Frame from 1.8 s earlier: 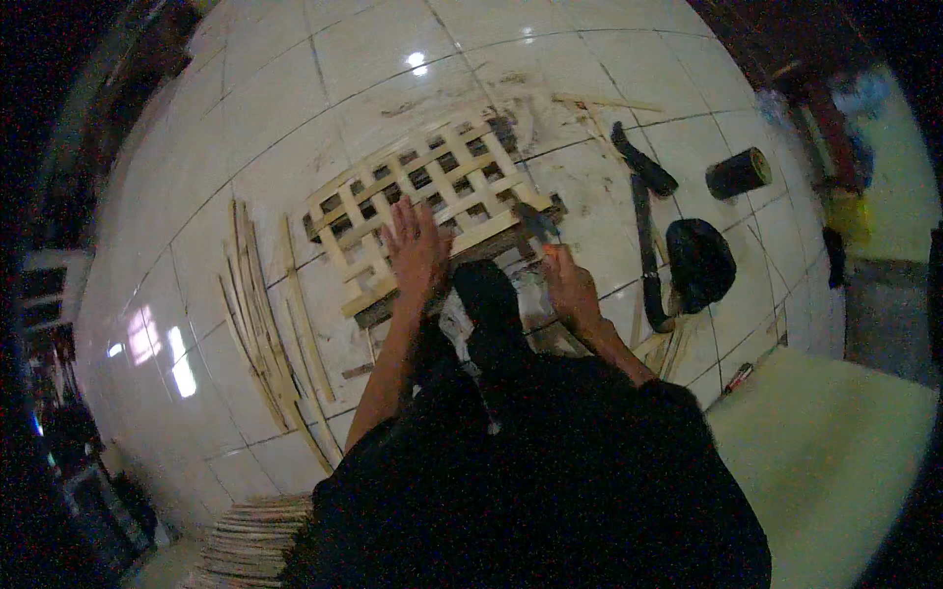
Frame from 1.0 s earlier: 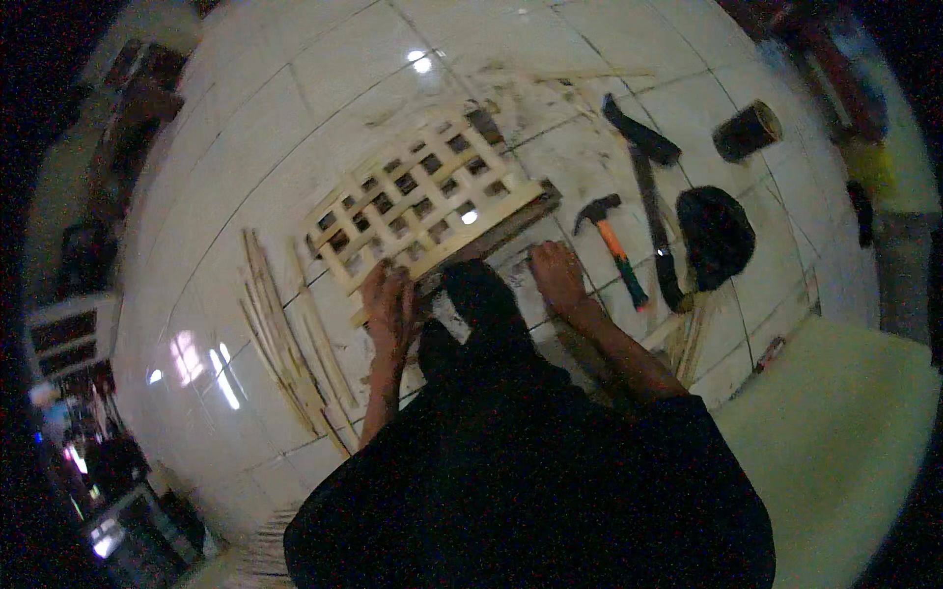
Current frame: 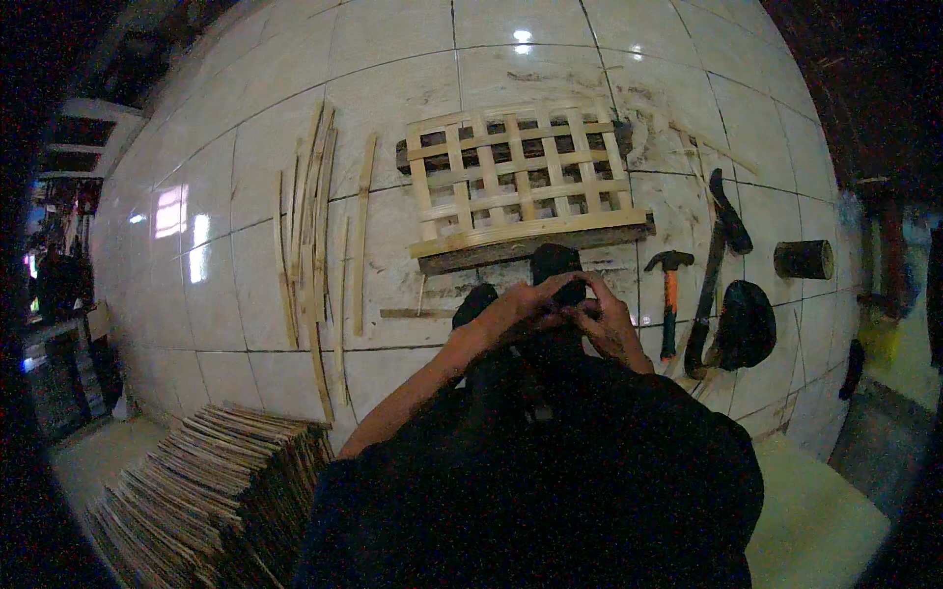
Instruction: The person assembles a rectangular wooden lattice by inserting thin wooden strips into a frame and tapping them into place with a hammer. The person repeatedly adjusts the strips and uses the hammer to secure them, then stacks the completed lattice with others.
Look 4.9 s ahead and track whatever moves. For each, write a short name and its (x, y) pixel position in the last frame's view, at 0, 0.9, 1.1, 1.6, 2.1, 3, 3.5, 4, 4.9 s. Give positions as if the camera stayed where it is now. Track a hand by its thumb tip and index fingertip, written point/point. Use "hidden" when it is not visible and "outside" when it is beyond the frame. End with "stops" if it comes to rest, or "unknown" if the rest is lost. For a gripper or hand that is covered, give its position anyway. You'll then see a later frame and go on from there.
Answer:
orange-handled claw hammer: (670, 294) (672, 292) (674, 286) (589, 268) (549, 262) (538, 240) (531, 252) (651, 306) (662, 335)
dark machete: (707, 294) (707, 294) (707, 294) (707, 294) (707, 294) (707, 294) (707, 294) (707, 294) (646, 308)
left hand: (557, 315)/(574, 280) (479, 236)/(477, 227) (486, 234)/(484, 226) (497, 242)/(495, 234) (497, 240)/(495, 232) (472, 234)/(455, 201) (471, 234)/(455, 201) (517, 243)/(515, 215) (561, 237)/(565, 209)
right hand: (570, 309)/(579, 277) (668, 315)/(680, 308) (668, 312)/(669, 311) (597, 296)/(594, 291) (557, 285)/(563, 285) (550, 266)/(557, 254) (545, 280)/(553, 269) (640, 329)/(644, 327) (632, 379)/(648, 377)

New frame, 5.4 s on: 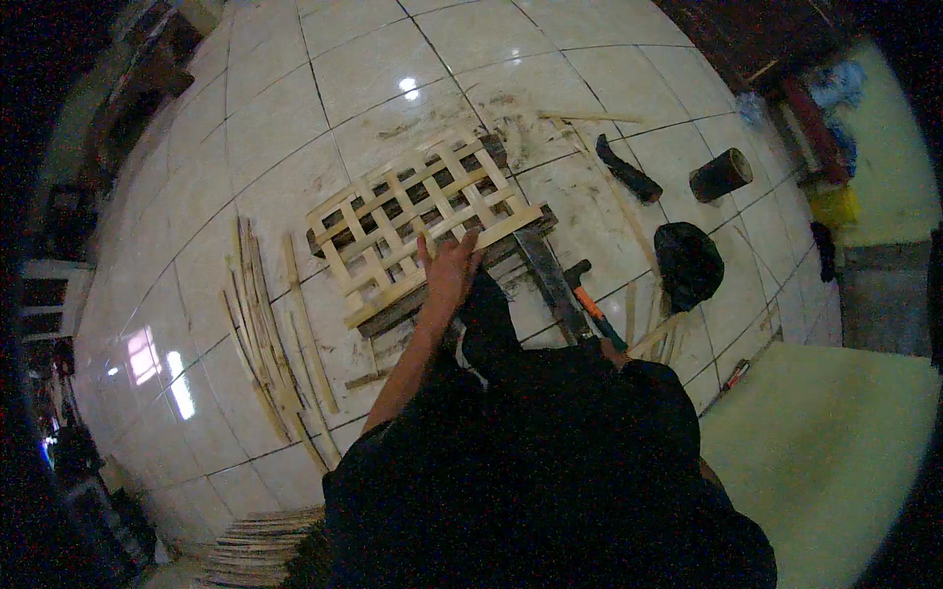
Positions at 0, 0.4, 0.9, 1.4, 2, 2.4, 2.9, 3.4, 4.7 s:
woven bamboo lattice: (420, 228) (420, 228) (420, 229) (420, 224) (317, 60) (369, 173) (332, 151) (381, 241) (409, 245)
orange-handled claw hammer: (589, 303) (589, 303) (589, 303) (589, 303) (589, 303) (589, 303) (589, 303) (598, 302) (518, 201)
dark machete: (554, 287) (557, 287) (549, 291) (543, 289) (610, 277) (623, 280) (621, 260) stops
left hand: (477, 255)/(476, 233) (480, 256)/(475, 232) (483, 255)/(476, 230) (475, 251)/(474, 222) (275, 108)/(289, 91) (318, 239)/(334, 212) (258, 214)/(287, 196) (356, 152)/(343, 183) (445, 212)/(422, 180)
right hand: (588, 341)/(601, 341) (591, 339)/(603, 341) (586, 349)/(594, 349) (584, 346)/(591, 340) (591, 326)/(599, 318) (602, 332)/(612, 322) (658, 304)/(669, 295) (612, 320)/(618, 309) (559, 235)/(566, 225)

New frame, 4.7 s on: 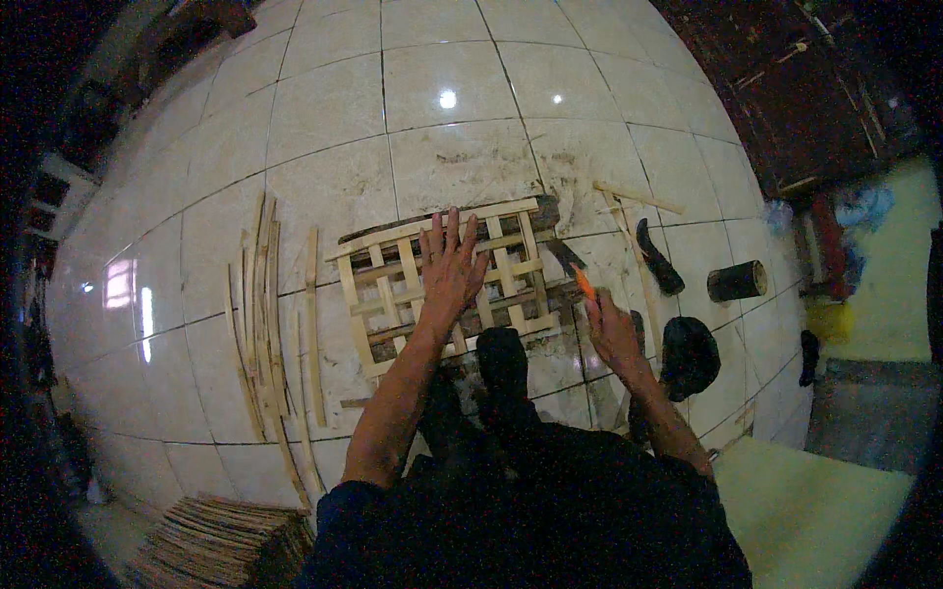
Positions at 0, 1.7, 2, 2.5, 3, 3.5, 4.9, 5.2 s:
orange-handled claw hammer: (582, 281) (479, 242) (506, 214) (504, 227) (434, 227) (456, 220) (381, 245) (586, 309)
left hand: (485, 254)/(472, 215) (440, 274)/(421, 242) (439, 271)/(420, 239) (429, 281)/(403, 246) (431, 283)/(403, 251) (432, 281)/(402, 249) (404, 292)/(377, 264) (400, 289)/(375, 262)
right hand: (588, 308)/(595, 299) (499, 259)/(508, 252) (522, 240)/(529, 238) (517, 250)/(526, 249) (461, 248)/(475, 241) (476, 252)/(485, 245) (422, 263)/(431, 255) (575, 337)/(584, 315)

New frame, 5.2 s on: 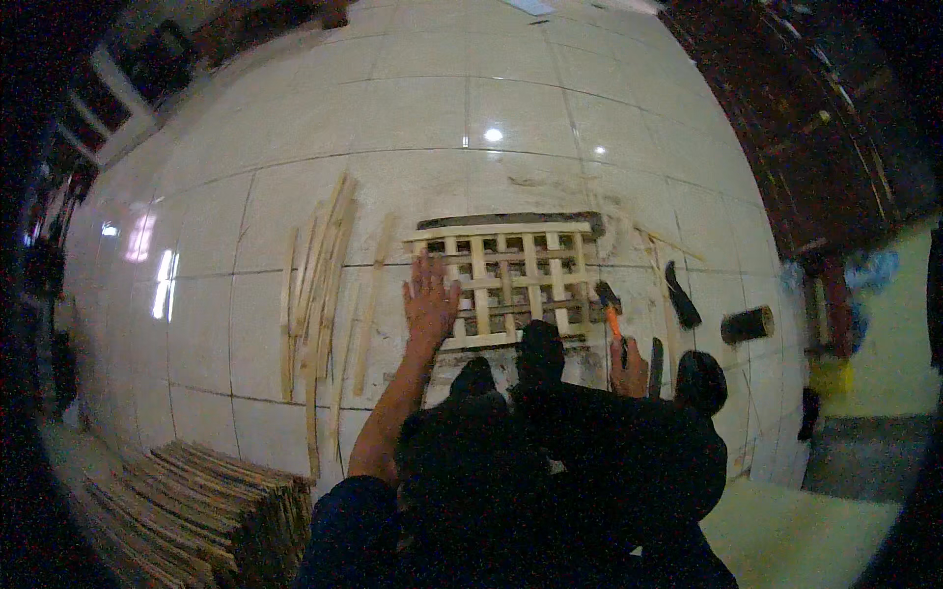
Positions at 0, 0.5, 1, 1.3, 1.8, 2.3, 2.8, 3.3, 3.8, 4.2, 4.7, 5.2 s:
woven bamboo lattice: (507, 283) (506, 282) (540, 163) (507, 160) (503, 213) (518, 214) (527, 208) (533, 202) (550, 245) (537, 297) stops
orange-handled claw hammer: (613, 320) (628, 378) (639, 365) stops
left hand: (449, 286)/(431, 258) (505, 349)/(513, 316) (452, 176)/(460, 177) (439, 212)/(460, 212) (445, 245)/(455, 247) (423, 249)/(463, 251) (452, 263)/(501, 268) (419, 264)/(480, 246) (469, 198)/(473, 215) (496, 237)/(487, 240) (493, 232)/(477, 254) (495, 228)/(476, 250)
right hand: (599, 349)/(608, 332) (629, 401)/(639, 393) (584, 317)/(583, 304) (593, 258)/(596, 247) (589, 268)/(583, 272) (597, 270)/(591, 276) (601, 269)/(595, 270) (575, 293)/(571, 286) (568, 300)/(573, 292) (527, 255)/(531, 231) (527, 264)/(535, 246) (530, 267)/(537, 248)

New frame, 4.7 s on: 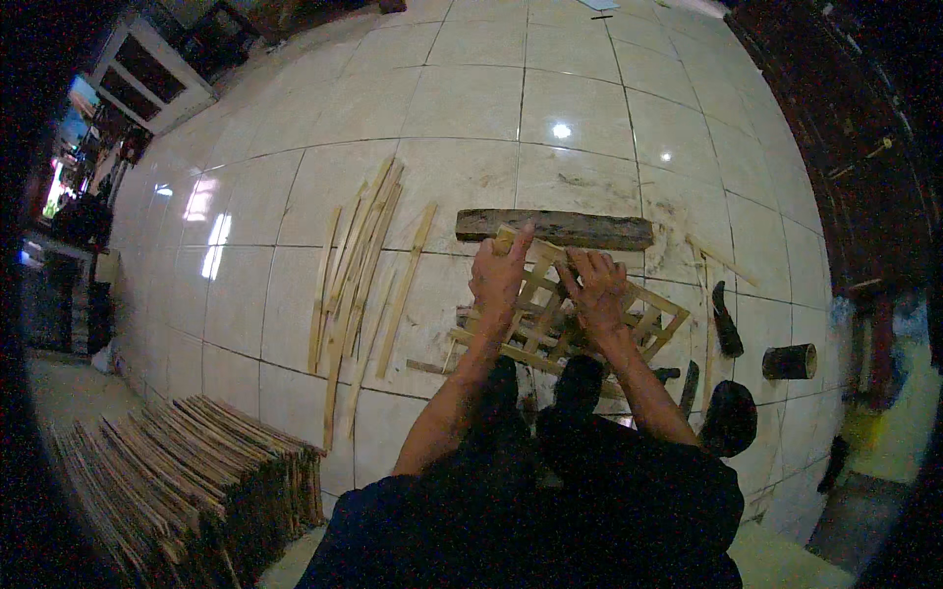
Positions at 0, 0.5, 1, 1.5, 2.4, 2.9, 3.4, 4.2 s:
woven bamboo lattice: (567, 306) (567, 308) (569, 306) (568, 255) (540, 267) (553, 262) stops
left hand: (531, 231)/(514, 251) (533, 228)/(514, 248) (517, 231)/(509, 241) (522, 149)/(495, 144) (495, 204)/(487, 191) (551, 315)/(560, 290) (533, 305)/(540, 282) (540, 398)/(557, 376)
right hand: (564, 270)/(574, 251) (565, 274)/(576, 254) (619, 260)/(634, 244) (649, 272)/(656, 280) (524, 355)/(520, 356) (657, 438)/(664, 429) (670, 435)/(680, 430) (670, 447)/(677, 443)

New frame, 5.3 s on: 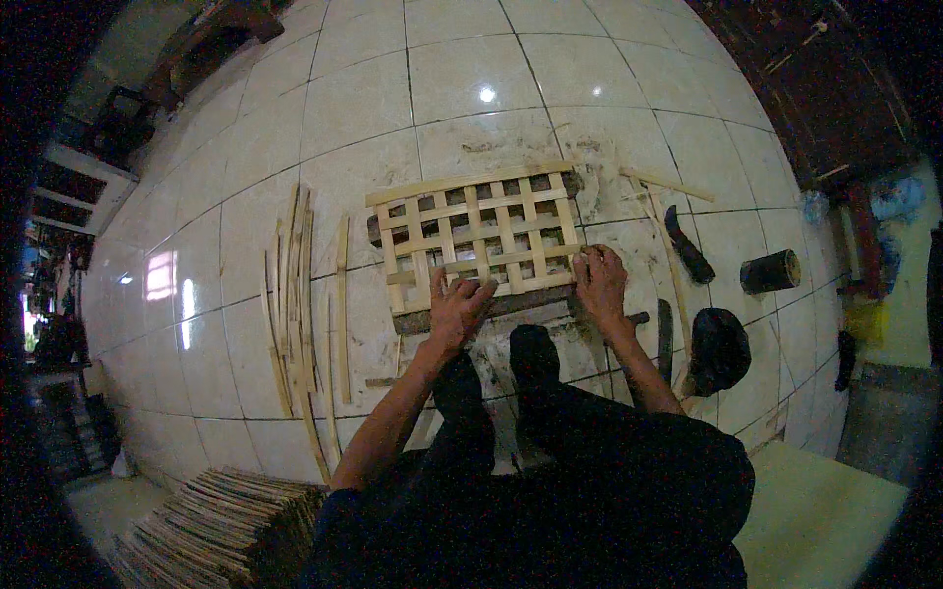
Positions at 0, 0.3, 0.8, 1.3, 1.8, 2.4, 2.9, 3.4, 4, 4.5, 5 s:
woven bamboo lattice: (477, 236) (477, 202) (488, 237) stops
wide bamboo strip: (342, 306) (342, 306) (342, 306) (342, 306) (342, 306) (300, 322) (317, 338) (354, 332) stops
thin bamboo strip: (332, 383) (332, 383) (332, 383) (332, 383) (332, 383) (332, 383) (332, 383) (332, 383) (369, 423) (379, 381) (384, 368)
left hand: (483, 300)/(495, 281) (466, 241)/(474, 213) (489, 299)/(512, 272) (494, 303)/(509, 278) (357, 324)/(342, 317) (332, 335)/(324, 334) (339, 357)/(328, 351) (349, 344)/(336, 338) (369, 345)/(355, 344) (381, 341)/(366, 337) (306, 352)/(295, 352)
right hand: (581, 261)/(589, 246) (637, 261)/(636, 251) (606, 265)/(610, 253) (604, 278)/(609, 262) (629, 286)/(634, 271) (629, 283)/(631, 272) (630, 282)/(631, 273) (627, 286)/(632, 274) (635, 284)/(633, 270) (636, 273)/(639, 261) (638, 280)/(641, 268)

